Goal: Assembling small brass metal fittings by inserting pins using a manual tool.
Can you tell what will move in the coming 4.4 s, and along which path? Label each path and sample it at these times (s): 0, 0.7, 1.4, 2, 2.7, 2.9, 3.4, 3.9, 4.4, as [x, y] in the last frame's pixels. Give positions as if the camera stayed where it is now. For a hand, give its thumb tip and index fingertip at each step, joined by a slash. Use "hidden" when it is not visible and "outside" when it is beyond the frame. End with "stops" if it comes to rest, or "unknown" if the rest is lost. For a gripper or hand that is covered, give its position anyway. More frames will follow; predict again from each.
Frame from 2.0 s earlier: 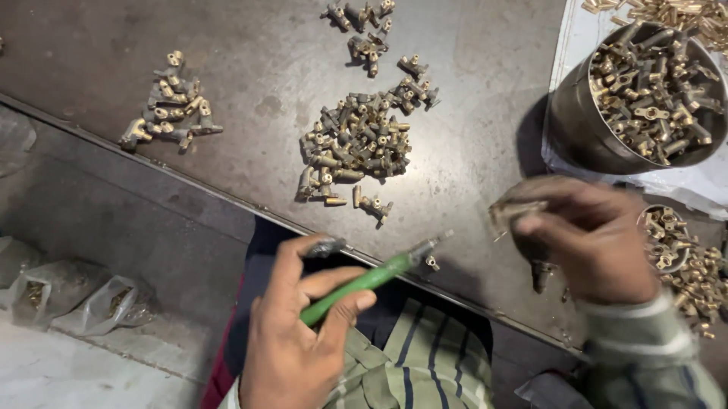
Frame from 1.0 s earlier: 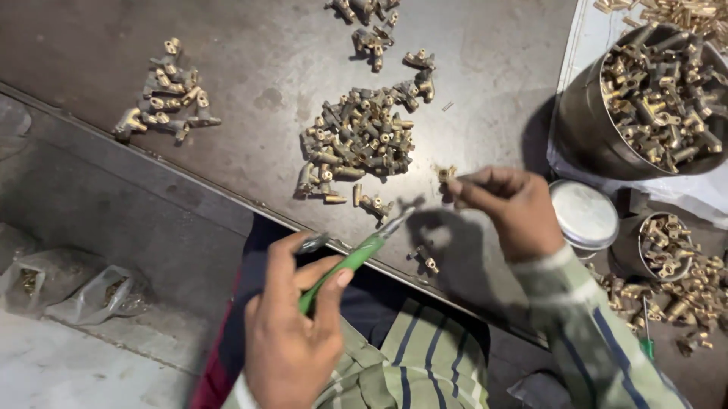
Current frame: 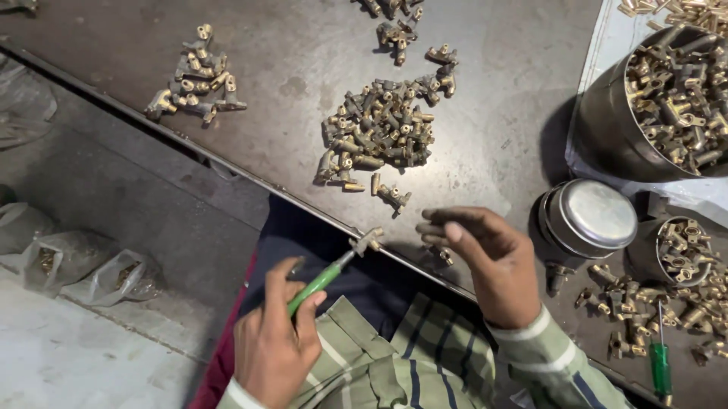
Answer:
green-handled hand tool: [320, 282] [424, 272] [511, 334] [520, 324] [406, 257] [422, 254] [421, 255] [391, 269] [410, 250]
small brass valve fitting: [367, 241] hidden hidden hidden [491, 209] [502, 212] [487, 215] [469, 235] [464, 221]
left hand: [319, 294]/[298, 262] [429, 295]/[376, 224] [406, 295]/[437, 221] [388, 284]/[437, 226] [372, 278]/[367, 259] [398, 279]/[404, 270] [400, 285]/[399, 276] [366, 280]/[354, 243] [365, 263]/[375, 245]
right hand: [446, 235]/[436, 219] [441, 265]/[423, 254] [492, 289]/[458, 262] [505, 270]/[463, 247] [524, 197]/[496, 188] [523, 194]/[495, 190] [505, 195]/[483, 200] [490, 213]/[461, 199] [483, 222]/[468, 214]

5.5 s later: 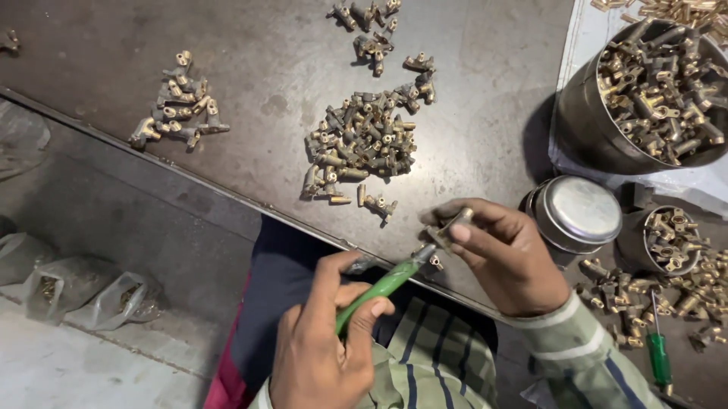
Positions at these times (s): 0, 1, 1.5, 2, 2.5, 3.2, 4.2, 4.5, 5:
green-handled hand tool: [382, 287] [383, 285] [367, 289] [367, 267] [346, 269] [353, 257] [327, 297] [369, 289] [475, 311]
small brass valve fitting: [448, 229] [465, 232] [441, 249] [672, 93] hidden hidden hidden hidden hidden
small brass valve fitting: [424, 86] [424, 86] [424, 86] [424, 86] [424, 86] [454, 171] [366, 257] [449, 211] hidden
left hand: [375, 298]/[357, 254] [376, 299]/[354, 249] [353, 301]/[336, 261] [361, 282]/[336, 229] [343, 282]/[317, 235] [347, 271]/[323, 228] [323, 305]/[297, 270] [356, 294]/[349, 261] [395, 311]/[371, 240]
right hand: [463, 234]/[445, 218] [488, 234]/[470, 215] [459, 252]/[448, 237] [658, 118]/[662, 101] [484, 100]/[484, 97] [478, 167]/[467, 155] [415, 220]/[401, 205] [462, 199]/[438, 192] [458, 268]/[439, 244]

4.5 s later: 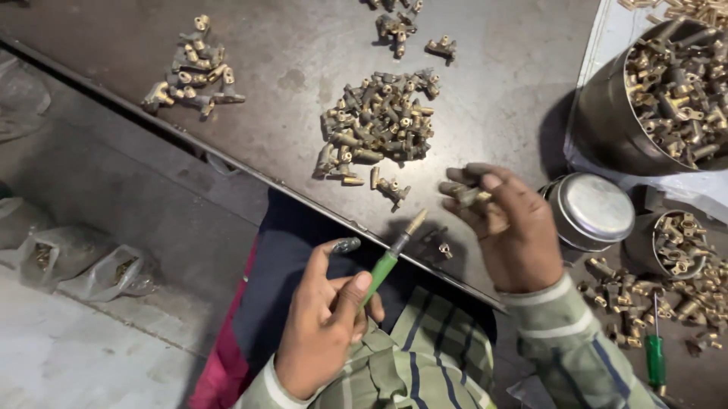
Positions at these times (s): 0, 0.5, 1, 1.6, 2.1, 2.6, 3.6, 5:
green-handled hand tool: [380, 273] [486, 301] [503, 339] [515, 323] [457, 281] [405, 255] [397, 261] [414, 260]
small brass valve fitting: [470, 198] hidden hidden hidden hidden [493, 207] [469, 223] [469, 233]
left hand: [368, 276]/[361, 244] [409, 294]/[386, 224] [398, 279]/[434, 215] [401, 282]/[442, 225] [420, 298]/[385, 217] [368, 269]/[363, 253] [375, 272]/[367, 240] [377, 281]/[385, 251]
right hand: [481, 188]/[456, 180] [473, 257]/[453, 232] [470, 286]/[447, 260] [495, 268]/[453, 251] [461, 229]/[437, 217] [527, 196]/[495, 187] [486, 224]/[470, 211] [493, 223]/[473, 216]

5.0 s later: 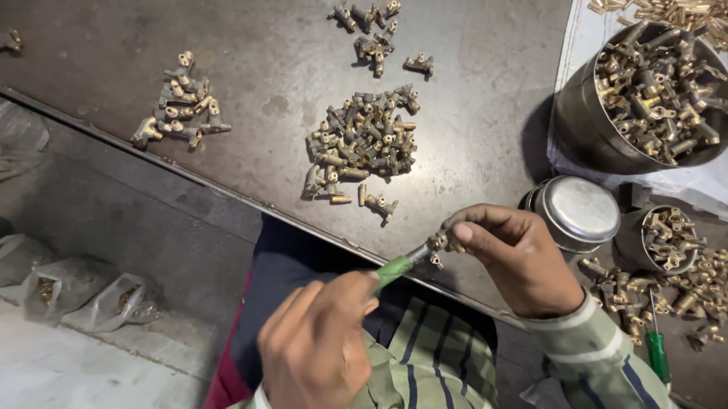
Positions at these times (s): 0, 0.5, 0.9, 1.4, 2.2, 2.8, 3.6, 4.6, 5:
green-handled hand tool: [390, 272] [386, 283] [385, 272] [378, 279] [380, 279] [398, 314] [386, 268] [324, 251] [407, 244]
small brass valve fitting: [446, 240] [475, 222] [455, 233] [486, 217] [446, 232] [495, 225] [685, 77] hidden hidden
small brass valve fitting: [419, 65] [419, 65] [419, 65] [419, 65] [419, 65] [419, 65] [419, 65] [436, 109] [454, 201]
left hand: [356, 295]/[360, 265] [375, 291]/[355, 245] [344, 289]/[352, 272] [367, 292]/[344, 262] [371, 296]/[362, 256] [389, 304]/[408, 263] [375, 289]/[356, 237] [317, 267]/[289, 228] [391, 275]/[386, 229]
right hand: [472, 227]/[454, 221] [505, 217]/[489, 200] [479, 229]/[459, 216] [518, 214]/[503, 196] [468, 235]/[453, 220] [513, 228]/[496, 205] [648, 123]/[647, 114] [454, 109]/[454, 111] [470, 202]/[466, 199]

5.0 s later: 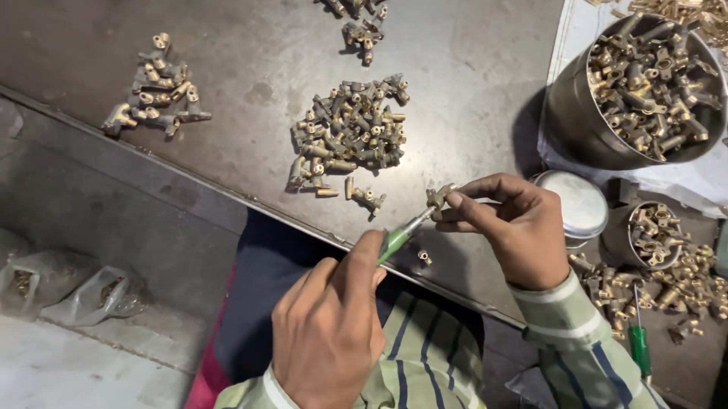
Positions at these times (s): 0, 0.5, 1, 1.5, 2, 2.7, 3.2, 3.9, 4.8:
green-handled hand tool: [392, 242] [350, 264] [318, 297] [358, 289] [345, 299] [338, 305] [326, 312] [349, 316] [394, 312]
small brass valve fitting: [441, 199] [384, 235] [356, 265] [446, 229] [387, 255] [392, 271] [378, 273] [408, 282] hidden
left hand: [376, 274]/[371, 227] [340, 296]/[342, 258] [313, 307]/[298, 283] [336, 305]/[324, 265] [340, 312]/[323, 268] [333, 315]/[317, 286] [318, 323]/[297, 302] [339, 327]/[324, 301] [382, 318]/[367, 260]
right hand: [459, 199]/[454, 195] [414, 228]/[417, 223] [459, 204]/[444, 202] [466, 199]/[447, 186] [412, 242]/[399, 228] [413, 276]/[399, 253] [413, 282]/[405, 242] [424, 297]/[416, 270] [419, 282]/[395, 280]

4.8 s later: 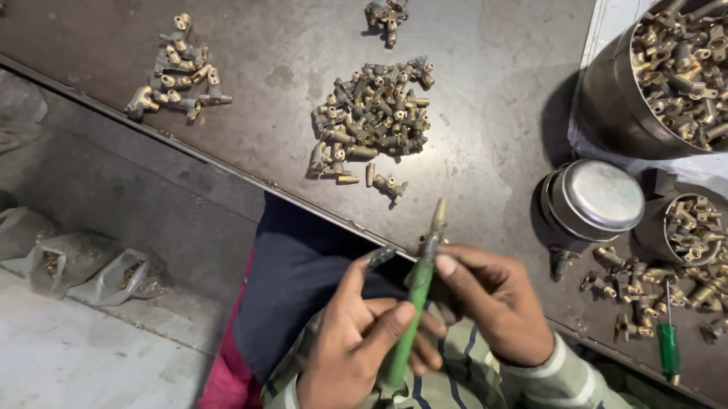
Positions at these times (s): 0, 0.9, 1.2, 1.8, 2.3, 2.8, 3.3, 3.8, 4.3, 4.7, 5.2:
green-handled hand tool: [415, 301] [514, 354] [515, 348] [510, 337] [381, 251] [399, 272] [387, 279] [415, 268] [412, 280] [405, 280] [415, 300]
small brass valve fitting: hidden [513, 307] [515, 307] [476, 270] [446, 242] [475, 226] [477, 233] [487, 217] [499, 211] [494, 233] [521, 210]
left hand: [405, 307]/[388, 248] [368, 286]/[433, 231] [374, 282]/[434, 242] [373, 306]/[438, 242] [363, 279]/[344, 242] [373, 290]/[372, 254] [372, 286]/[357, 247] [404, 285]/[384, 242] [402, 289]/[390, 250] [397, 282]/[381, 240] [402, 288]/[412, 251]
right hand: [442, 271]/[417, 268] [482, 311]/[459, 273] [482, 311]/[456, 273] [485, 294]/[460, 266] [451, 232]/[435, 211] [501, 225]/[478, 198] [498, 239]/[482, 213] [504, 223]/[487, 210] [514, 215]/[498, 206] [535, 229]/[507, 217] [532, 219]/[511, 203]

